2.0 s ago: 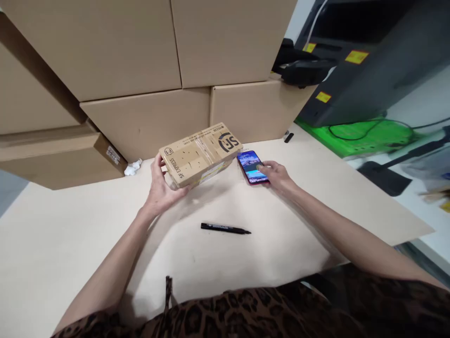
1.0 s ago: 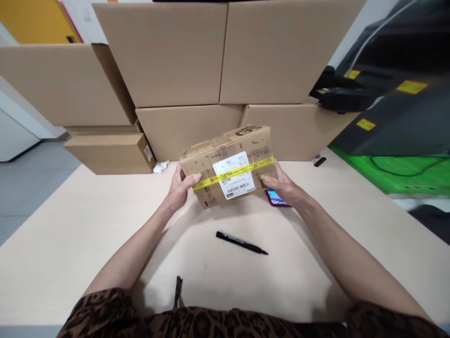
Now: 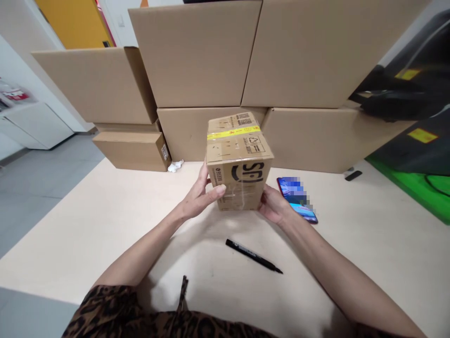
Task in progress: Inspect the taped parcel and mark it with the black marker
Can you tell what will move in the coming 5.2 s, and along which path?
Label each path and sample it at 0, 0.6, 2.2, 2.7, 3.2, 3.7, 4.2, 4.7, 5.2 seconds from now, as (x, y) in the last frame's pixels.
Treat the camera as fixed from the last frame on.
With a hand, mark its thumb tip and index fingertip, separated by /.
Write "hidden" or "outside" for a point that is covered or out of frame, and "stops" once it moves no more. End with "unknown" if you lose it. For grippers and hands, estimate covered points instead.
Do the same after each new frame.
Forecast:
small cardboard parcel with yellow tape: (238, 161) (229, 147) (248, 172) (237, 168) (260, 154) (223, 158) (228, 172) (252, 169) (262, 198)
left hand: (222, 185)/(223, 156) (177, 149)/(205, 153) (196, 155)/(209, 153) (199, 165)/(204, 148) (206, 169)/(209, 157) (185, 156)/(182, 151) (192, 160)/(189, 151) (213, 180)/(215, 159) (201, 168)/(212, 155)
right hand: (247, 176)/(241, 178) (262, 167)/(258, 161) (289, 164)/(285, 166) (278, 164)/(274, 162) (281, 169)/(287, 154) (270, 176)/(258, 160) (248, 192)/(247, 166) (269, 172)/(271, 165) (281, 170)/(272, 163)

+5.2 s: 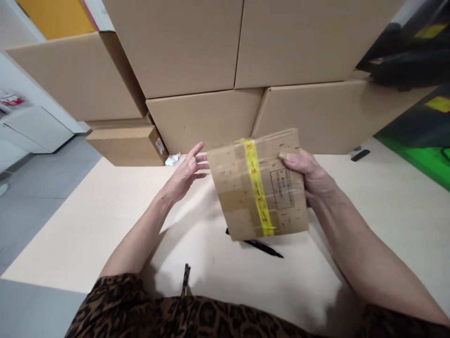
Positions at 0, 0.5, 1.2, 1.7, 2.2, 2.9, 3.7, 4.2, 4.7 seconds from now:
small cardboard parcel with yellow tape: (259, 186) (257, 206) (209, 152) (230, 156) (246, 155) (248, 161) (232, 144) (239, 146) (245, 146)
black marker: (257, 244) (257, 244) (243, 299) (313, 211) (290, 180) (293, 187) (241, 183) hidden hidden
left hand: (192, 160)/(206, 145) (203, 199)/(219, 164) (170, 162)/(171, 137) (195, 168)/(191, 154) (217, 172)/(205, 154) (217, 176)/(206, 160) (202, 167)/(198, 150) (204, 167)/(207, 151) (202, 162)/(204, 143)
right hand: (277, 155)/(269, 149) (268, 170)/(249, 152) (252, 311)/(251, 300) (268, 234)/(264, 224) (259, 171)/(264, 172) (261, 177)/(262, 183) (247, 186)/(241, 183) (282, 138)/(263, 145) (270, 153)/(264, 144)

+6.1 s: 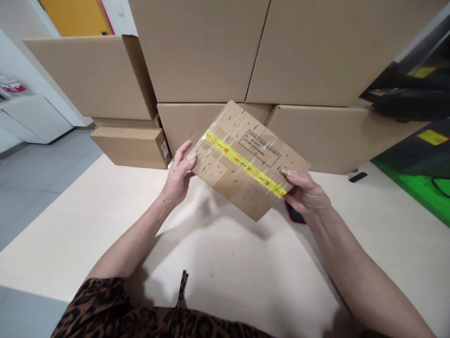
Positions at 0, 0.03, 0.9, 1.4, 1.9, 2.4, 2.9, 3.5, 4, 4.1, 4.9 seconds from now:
small cardboard parcel with yellow tape: (247, 161) (248, 160) (237, 167) (234, 170) (239, 174) (241, 153) (240, 159) (270, 157) (265, 164) (262, 164) (257, 147)
left hand: (194, 156)/(197, 146) (194, 155)/(196, 146) (196, 160)/(208, 159) (199, 166)/(193, 143) (174, 141)/(202, 143) (186, 154)/(195, 149) (229, 200)/(206, 143) (233, 210)/(220, 149) (202, 157)/(220, 157) (207, 160)/(216, 156) (216, 185)/(204, 150)
right hand: (277, 174)/(274, 164) (278, 174)/(275, 160) (270, 200)/(280, 187) (268, 188)/(262, 154) unknown

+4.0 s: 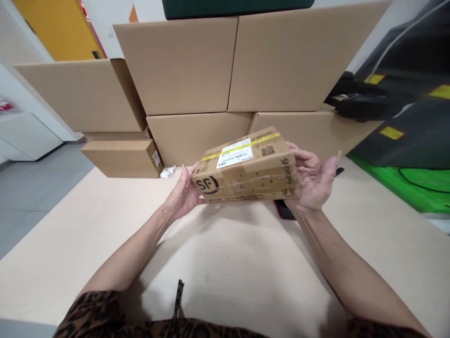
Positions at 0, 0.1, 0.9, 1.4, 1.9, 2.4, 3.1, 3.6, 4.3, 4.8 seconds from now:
small cardboard parcel with yellow tape: (247, 167) (245, 166) (240, 152) (247, 159) (233, 158) (229, 148) (245, 150) (243, 178) (242, 168) (235, 168)
left hand: (189, 164)/(208, 163) (195, 166)/(205, 163) (206, 190)/(192, 158) (202, 192)/(200, 185) (171, 164)/(187, 163) (181, 173)/(178, 157) (206, 192)/(212, 183) (209, 204)/(235, 206) (218, 229)/(176, 156) (207, 189)/(173, 156)
right hand: (331, 155)/(290, 154) (324, 157)/(287, 156) (295, 156)/(285, 146) (305, 152)/(301, 153) (280, 174)/(285, 160) (281, 177)/(278, 143) (320, 143)/(290, 148) (276, 158)/(268, 166) (302, 155)/(288, 153) (292, 161)/(275, 158)

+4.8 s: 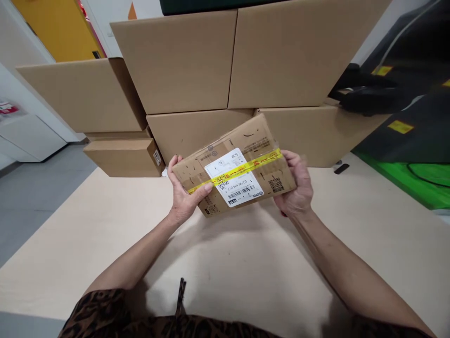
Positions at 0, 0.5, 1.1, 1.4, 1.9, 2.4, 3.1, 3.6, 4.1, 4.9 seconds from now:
small cardboard parcel with yellow tape: (236, 166) (229, 174) (236, 179) (226, 197) (230, 182) (238, 181) (234, 168) (242, 172) (241, 175) (228, 187)
left hand: (208, 187)/(173, 155) (213, 191)/(184, 154) (222, 213)/(212, 162) (247, 246)/(235, 175) (223, 214)/(214, 158) (204, 188)/(199, 155) (221, 232)/(208, 154) (183, 158)/(196, 157) (199, 180)/(204, 155) (219, 206)/(238, 190)
right hand: (294, 158)/(276, 155) (257, 171)/(252, 151) (243, 211)/(250, 152) (238, 235)/(237, 167) (241, 214)/(247, 155) (261, 176)/(260, 153) (270, 157)/(260, 161) (301, 188)/(282, 137) (252, 201)/(262, 144) (244, 212)/(248, 153)

